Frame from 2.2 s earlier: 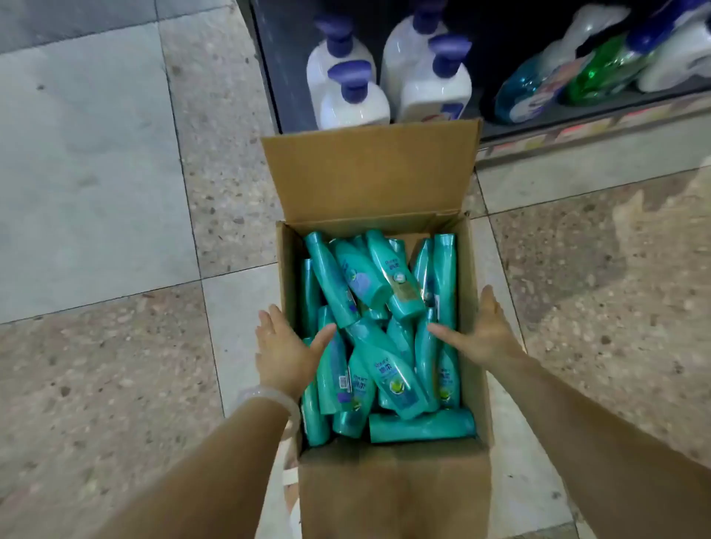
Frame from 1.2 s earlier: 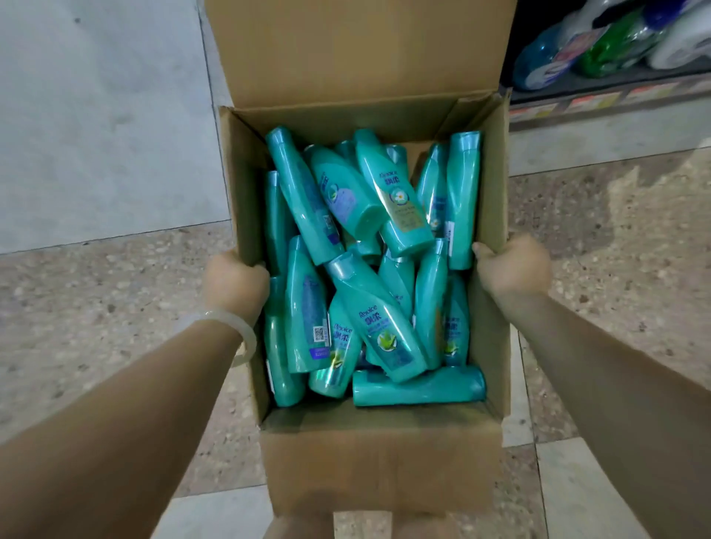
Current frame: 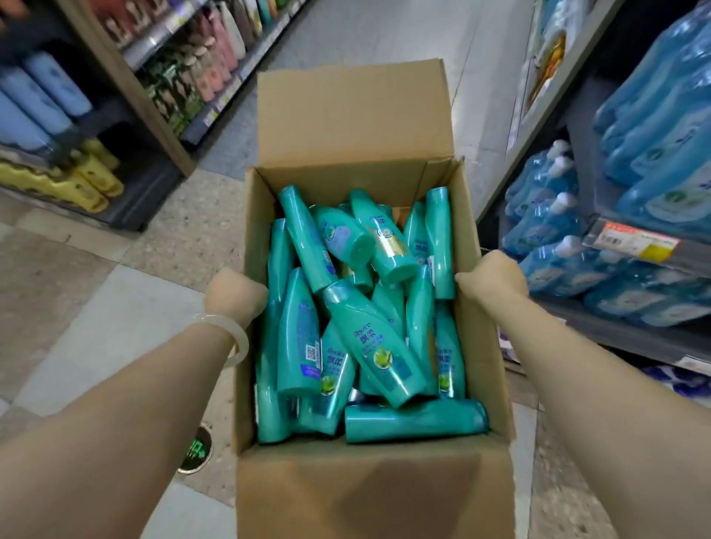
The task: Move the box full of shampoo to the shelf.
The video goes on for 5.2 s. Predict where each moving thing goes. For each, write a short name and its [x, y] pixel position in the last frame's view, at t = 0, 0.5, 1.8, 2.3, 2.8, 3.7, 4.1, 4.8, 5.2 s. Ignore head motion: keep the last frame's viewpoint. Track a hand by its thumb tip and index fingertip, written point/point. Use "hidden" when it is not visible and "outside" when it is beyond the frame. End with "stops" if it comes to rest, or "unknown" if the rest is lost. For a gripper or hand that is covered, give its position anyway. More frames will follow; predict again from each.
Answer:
open cardboard box of shampoo: [367, 306] [372, 142] outside outside outside outside outside [478, 27] [486, 21]
teal shampoo bottle with purple label: [342, 236] [354, 80] outside outside outside outside outside [479, 15] [485, 9]
teal shampoo bottle with gold label: [382, 236] [386, 79] outside outside outside outside outside [487, 17] [493, 11]
left hand: [254, 294]/[249, 294] [281, 111]/[279, 104] unknown
right hand: [463, 273]/[478, 266] [451, 114]/[462, 113] outside outside outside outside outside [499, 25]/[501, 27] [506, 17]/[512, 21]

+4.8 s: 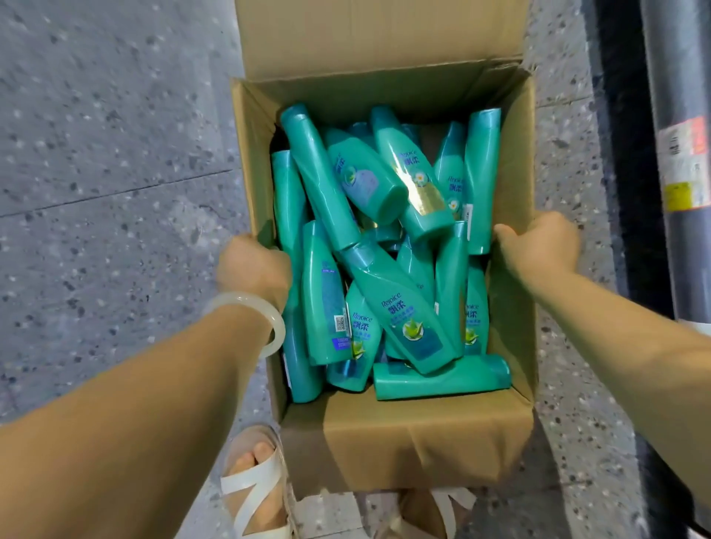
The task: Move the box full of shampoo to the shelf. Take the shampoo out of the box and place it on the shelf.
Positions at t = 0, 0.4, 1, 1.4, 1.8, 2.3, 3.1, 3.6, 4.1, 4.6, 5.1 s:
open cardboard box of shampoo: [389, 244] [407, 176] [419, 121] [417, 125] [413, 134] [413, 134] [413, 134] [413, 134] [413, 134] hidden hidden
teal shampoo bottle with purple label: [364, 176] [376, 104] [387, 38] [385, 46] [389, 13] [374, 12] outside hidden hidden hidden hidden
teal shampoo bottle with gold label: [410, 173] [423, 97] [436, 31] [434, 37] [439, 8] [431, 14] outside hidden hidden hidden hidden
left hand: [266, 253]/[269, 255] [283, 191]/[286, 198] [298, 132]/[301, 131] [299, 127]/[292, 140] [314, 60]/[270, 61] [421, 17]/[403, 40] outside unknown
right hand: [494, 222]/[510, 243] [511, 134]/[542, 148] [535, 59]/[555, 79] [537, 62]/[561, 81] [533, 14]/outside [422, 78]/[455, 45] outside unknown

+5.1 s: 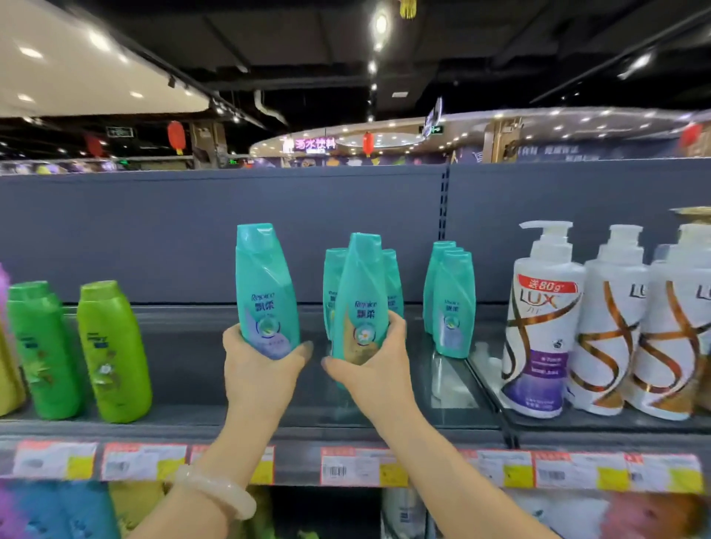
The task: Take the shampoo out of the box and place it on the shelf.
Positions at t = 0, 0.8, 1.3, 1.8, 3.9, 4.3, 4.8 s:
teal shampoo bottle with purple label: [267, 292] [303, 293] [321, 300] [323, 282] [443, 308] [443, 307] [453, 315]
teal shampoo bottle with gold label: [361, 302] [420, 298] [432, 305] [407, 307] [468, 263] [469, 271] [294, 297]
left hand: [312, 341]/[263, 323] [331, 348]/[297, 316] [346, 346]/[314, 321] [350, 332]/[325, 305] [472, 353]/[451, 325] [466, 363]/[441, 333] [241, 288]/[254, 305]
right hand: [322, 359]/[367, 307] [385, 336]/[429, 303] [395, 341]/[440, 307] [377, 349]/[412, 310] [425, 310]/[474, 267] [425, 320]/[475, 273] [262, 345]/[305, 304]

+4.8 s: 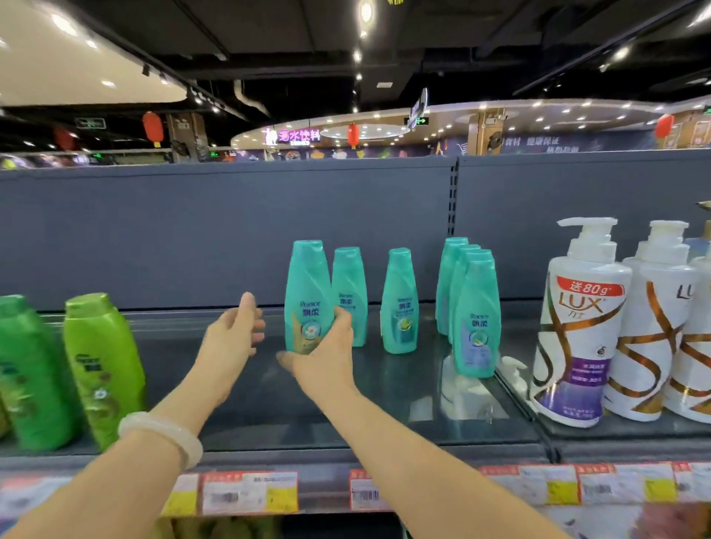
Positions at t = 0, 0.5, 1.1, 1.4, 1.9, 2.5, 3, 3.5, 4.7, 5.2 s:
teal shampoo bottle with gold label: [309, 302] [315, 317] [318, 315] [320, 313] [317, 313] [314, 313] [309, 304] stops
left hand: [250, 294]/[264, 311] [309, 349]/[304, 330] [326, 348]/[316, 327] [332, 344]/[324, 323] [326, 346]/[322, 324] [321, 344]/[317, 323] [318, 335]/[313, 316] [319, 331]/[314, 312] [314, 326]/[309, 306] [326, 325]/[292, 305]
right hand: [275, 356]/[319, 309] [299, 375]/[328, 331] [382, 358]/[405, 334] [374, 331]/[424, 294] [376, 326]/[417, 308] [338, 259]/[352, 235] [375, 327]/[430, 295] [378, 324]/[409, 302] [380, 327]/[415, 307] [340, 327]/[365, 323]

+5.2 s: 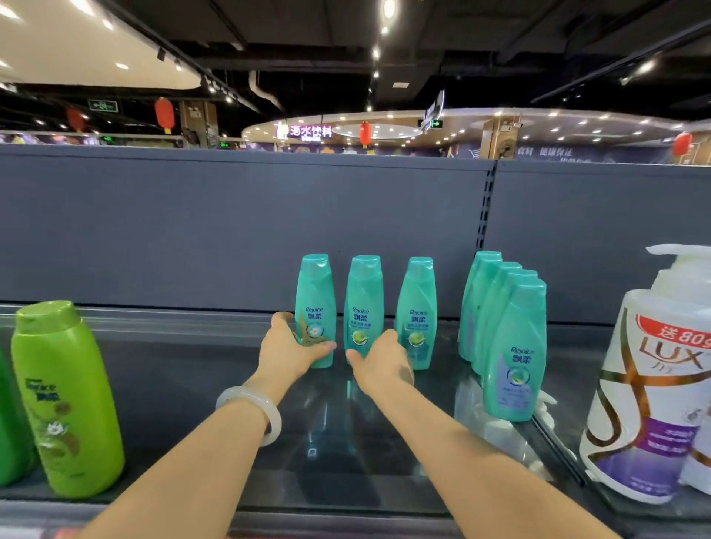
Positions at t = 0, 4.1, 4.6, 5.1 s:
left hand: [334, 343]/[297, 316] [482, 425]/[436, 336] [535, 419]/[455, 334] [467, 415]/[426, 338]

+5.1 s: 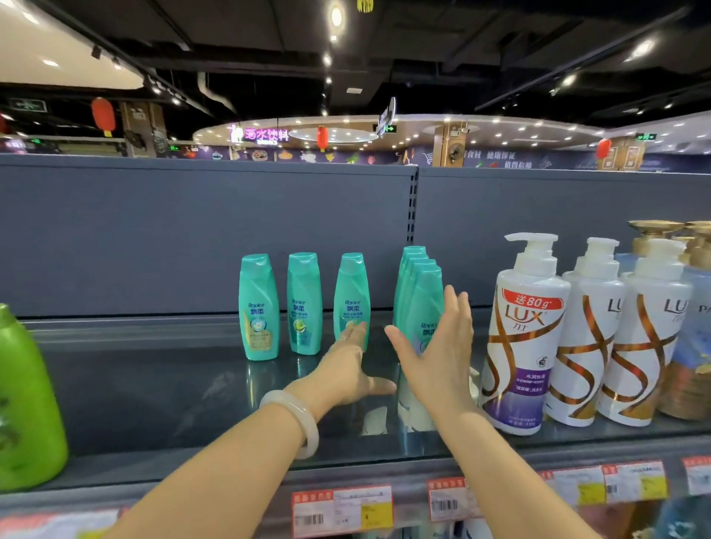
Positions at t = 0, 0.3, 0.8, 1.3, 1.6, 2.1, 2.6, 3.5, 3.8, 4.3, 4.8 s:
left hand: [393, 385]/[361, 324] [271, 324]/[237, 300] [289, 330]/[249, 308] [284, 328]/[253, 316] [281, 328]/[246, 310] [282, 326]/[250, 313] [292, 329]/[261, 313] [289, 339]/[258, 320] stops
right hand: [389, 327]/[444, 284] [333, 351]/[366, 312] [327, 331]/[381, 295] [325, 328]/[389, 290] [282, 331]/[328, 300] [303, 332]/[325, 322] [305, 332]/[325, 321] [341, 322]/[366, 307] [349, 322]/[391, 306] [344, 323]/[379, 323] [300, 327]/[327, 320]

